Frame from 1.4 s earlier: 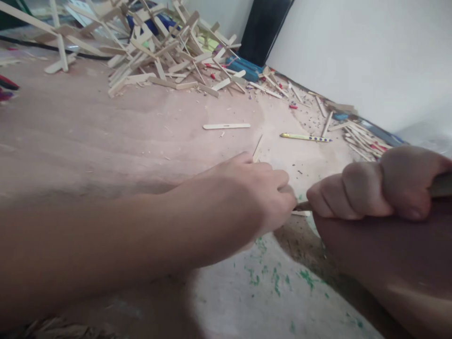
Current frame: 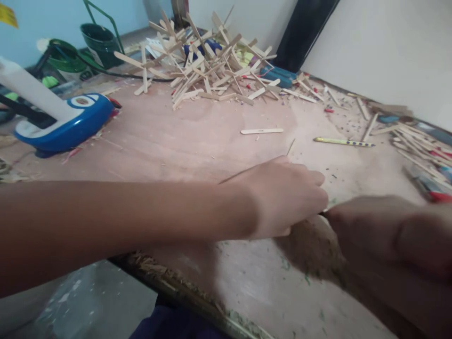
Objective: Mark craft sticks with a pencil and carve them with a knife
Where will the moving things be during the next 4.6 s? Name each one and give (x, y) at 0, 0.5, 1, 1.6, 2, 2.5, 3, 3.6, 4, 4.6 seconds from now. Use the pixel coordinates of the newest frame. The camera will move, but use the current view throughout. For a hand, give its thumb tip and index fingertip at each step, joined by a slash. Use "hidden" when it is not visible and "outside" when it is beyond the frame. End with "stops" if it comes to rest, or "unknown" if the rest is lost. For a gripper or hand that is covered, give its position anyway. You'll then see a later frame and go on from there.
wooden-handled carving knife: (374, 231) (404, 235) (439, 198) (415, 191) (417, 215) (437, 218) outside (414, 198) (390, 203) (367, 210)
wooden craft stick: hidden hidden (329, 212) (317, 206) (310, 202) stops
left hand: (288, 209)/(298, 210) (286, 208)/(292, 211) (297, 201)/(295, 213) (289, 206)/(288, 207) (290, 200)/(289, 206) (298, 198)/(293, 208) (307, 198)/(298, 206) (301, 205)/(299, 213) (284, 215)/(285, 220) (302, 209)/(288, 220)

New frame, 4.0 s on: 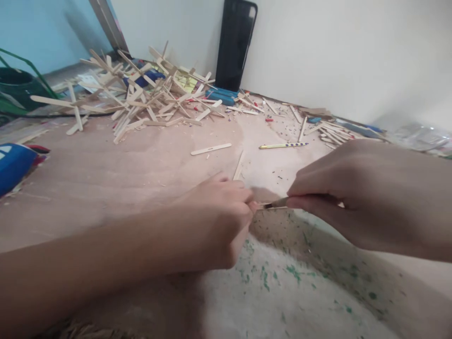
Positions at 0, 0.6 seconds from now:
left hand: (239, 226)/(242, 230) (250, 217)/(244, 230)
right hand: (293, 207)/(353, 212) (301, 209)/(292, 205)

